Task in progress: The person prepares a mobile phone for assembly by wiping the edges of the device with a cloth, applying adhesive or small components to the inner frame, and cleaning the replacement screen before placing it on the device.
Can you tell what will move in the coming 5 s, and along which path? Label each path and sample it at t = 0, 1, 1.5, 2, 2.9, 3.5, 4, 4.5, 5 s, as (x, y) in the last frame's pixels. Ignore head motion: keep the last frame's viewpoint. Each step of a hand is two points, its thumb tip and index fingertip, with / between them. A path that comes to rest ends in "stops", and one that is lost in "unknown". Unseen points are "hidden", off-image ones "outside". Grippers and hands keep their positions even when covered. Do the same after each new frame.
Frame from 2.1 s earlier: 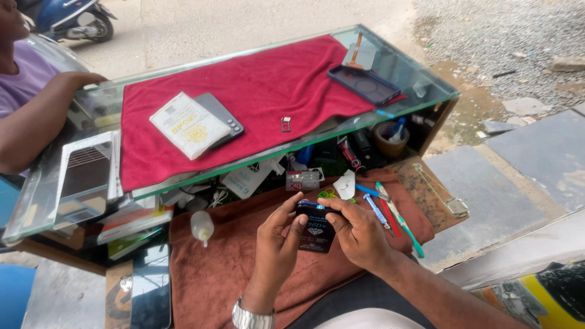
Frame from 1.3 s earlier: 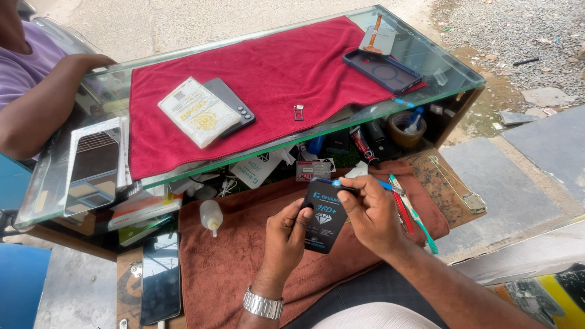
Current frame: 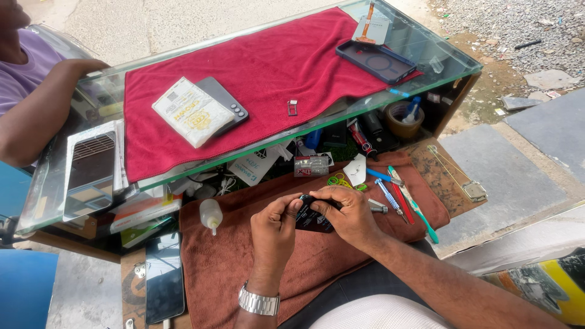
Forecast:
blue phone with printed screen film: (315, 214) (310, 215) (327, 210) (334, 215) (320, 204) (302, 205) (306, 211) (285, 208) (290, 210)
left hand: (300, 201)/(301, 196) (307, 213)/(300, 195) (323, 220)/(321, 198) (319, 218)/(312, 204) (295, 195)/(256, 178) (319, 209)/(282, 172) (319, 208)/(286, 170) (286, 199)/(275, 173) (300, 202)/(271, 175)
right hand: (312, 205)/(311, 196) (323, 214)/(320, 196) (331, 220)/(323, 195) (352, 212)/(352, 202) (338, 207)/(338, 192) (335, 244)/(315, 197) (328, 218)/(317, 184) (332, 262)/(321, 199) (330, 257)/(325, 192)

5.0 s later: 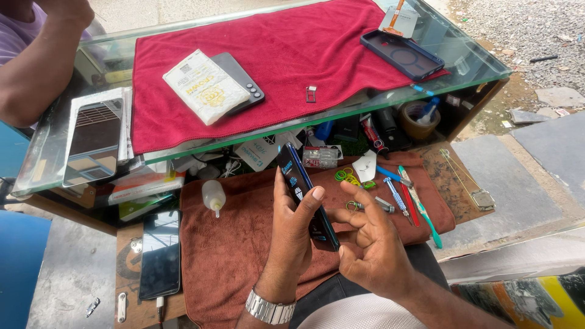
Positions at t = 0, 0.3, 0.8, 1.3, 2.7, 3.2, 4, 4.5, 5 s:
blue phone with printed screen film: (307, 196) (312, 195) (323, 202) (324, 206) (314, 199) (313, 203) (308, 206) (318, 199) (326, 211)
thin metal blade: hidden hidden hidden hidden (371, 189) (346, 200) (342, 205) hidden hidden
left hand: (321, 190)/(289, 159) (326, 192)/(288, 159) (326, 192)/(305, 160) (315, 189)/(327, 186) (345, 205)/(271, 167) (355, 213)/(268, 184) (343, 212)/(261, 194) (318, 196)/(288, 168) (323, 205)/(322, 190)
right hand: (343, 249)/(346, 182) (346, 252)/(347, 187) (354, 255)/(364, 202) (347, 251)/(356, 218) (379, 196)/(379, 187) (346, 213)/(355, 204) (332, 216)/(343, 215) (357, 201)/(355, 186) (366, 208)/(356, 188)

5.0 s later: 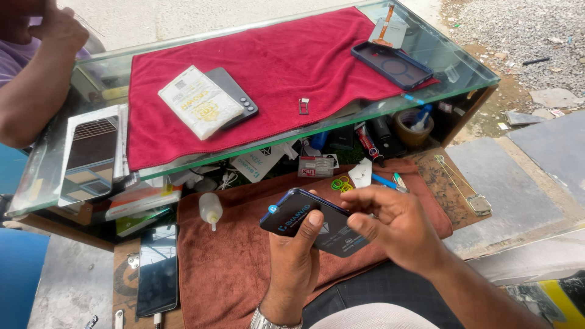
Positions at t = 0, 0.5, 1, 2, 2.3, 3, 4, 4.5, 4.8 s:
blue phone with printed screen film: (318, 222) (322, 234) (299, 231) (296, 224) (296, 222) (311, 243) (297, 244) (318, 233) (354, 238)
left hand: (315, 216)/(314, 202) (322, 229)/(318, 203) (290, 223)/(284, 194) (262, 207)/(257, 180) (222, 223)/(278, 174) (254, 203)/(323, 191) (246, 220)/(282, 173) (289, 229)/(282, 191) (307, 238)/(290, 209)
right hand: (357, 217)/(348, 198) (342, 235)/(346, 219) (343, 244)/(348, 222) (337, 256)/(351, 212) (340, 257)/(354, 209) (348, 295)/(337, 259) (346, 273)/(337, 220) (394, 244)/(377, 218) (428, 257)/(412, 225)

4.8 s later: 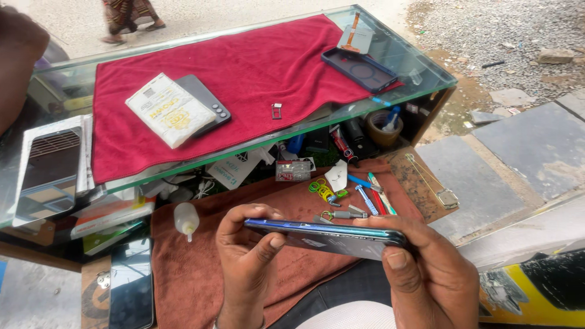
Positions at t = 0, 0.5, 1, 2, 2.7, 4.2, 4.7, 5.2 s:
blue phone with printed screen film: (324, 239) (344, 247) (349, 252) (348, 257) (342, 254) (365, 246) stops
left hand: (279, 241)/(262, 213) (313, 255)/(300, 229) (325, 259)/(312, 229) (332, 272)/(314, 234) (327, 266)/(310, 234) (343, 274)/(331, 230) (341, 273)/(329, 230) (346, 272)/(332, 230)
right hand: (392, 252)/(377, 222) (383, 256)/(378, 229) (410, 265)/(381, 236) (409, 278)/(375, 246) (405, 278)/(373, 249) (424, 247)/(395, 217) (418, 247)/(392, 223) (419, 242)/(395, 220)

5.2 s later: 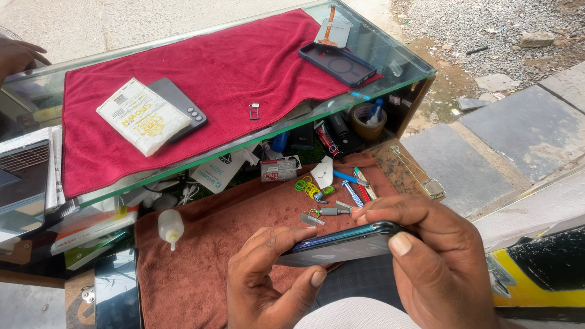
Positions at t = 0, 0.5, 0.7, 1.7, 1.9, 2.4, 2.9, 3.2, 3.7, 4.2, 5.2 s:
blue phone with printed screen film: (342, 245) (336, 241) (338, 240) (369, 294) (370, 297) (367, 278) (359, 290) (370, 268) (374, 278) (366, 278) (375, 282)
left hand: (327, 274)/(314, 231) (332, 273)/(313, 227) (348, 269)/(299, 206) (341, 301)/(350, 279) (349, 306)/(354, 286) (348, 300)/(351, 275) (338, 269)/(373, 266) (346, 282)/(375, 252) (361, 294)/(376, 254) (346, 287)/(374, 257) (355, 296)/(373, 267)
right hand: (400, 239)/(375, 218) (394, 233)/(368, 204) (374, 229)/(353, 204) (387, 304)/(388, 273) (378, 306)/(380, 270) (391, 280)/(377, 260) (379, 275)/(375, 262) (388, 270)/(386, 257) (383, 280)/(388, 266) (371, 278)/(378, 264) (398, 286)/(368, 282)

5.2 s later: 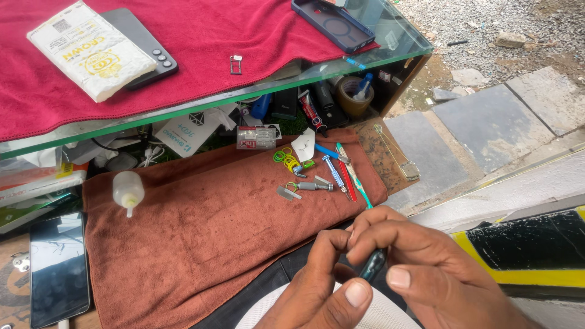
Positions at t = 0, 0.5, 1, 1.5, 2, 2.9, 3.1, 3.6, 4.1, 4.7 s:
blue phone with printed screen film: (373, 267) (379, 275) (377, 275) (375, 276) (366, 260) (368, 273) (367, 274) (363, 273) (356, 268) (369, 246)
left hand: (358, 283)/(365, 250) (362, 287)/(362, 264) (359, 287)/(358, 267) (360, 289)/(350, 273) (348, 268)/(365, 268) (362, 276)/(354, 249) (360, 274)/(354, 253) (345, 261)/(345, 241) (336, 266)/(354, 236) (326, 275)/(371, 229)
right hand: (402, 273)/(364, 266) (397, 271)/(377, 281) (399, 273)/(375, 276) (391, 278)/(372, 279) (378, 270)/(350, 265) (373, 255)/(363, 223) (373, 254)/(365, 224) (377, 246)/(370, 209) (401, 230)/(380, 206) (426, 188)/(410, 169)

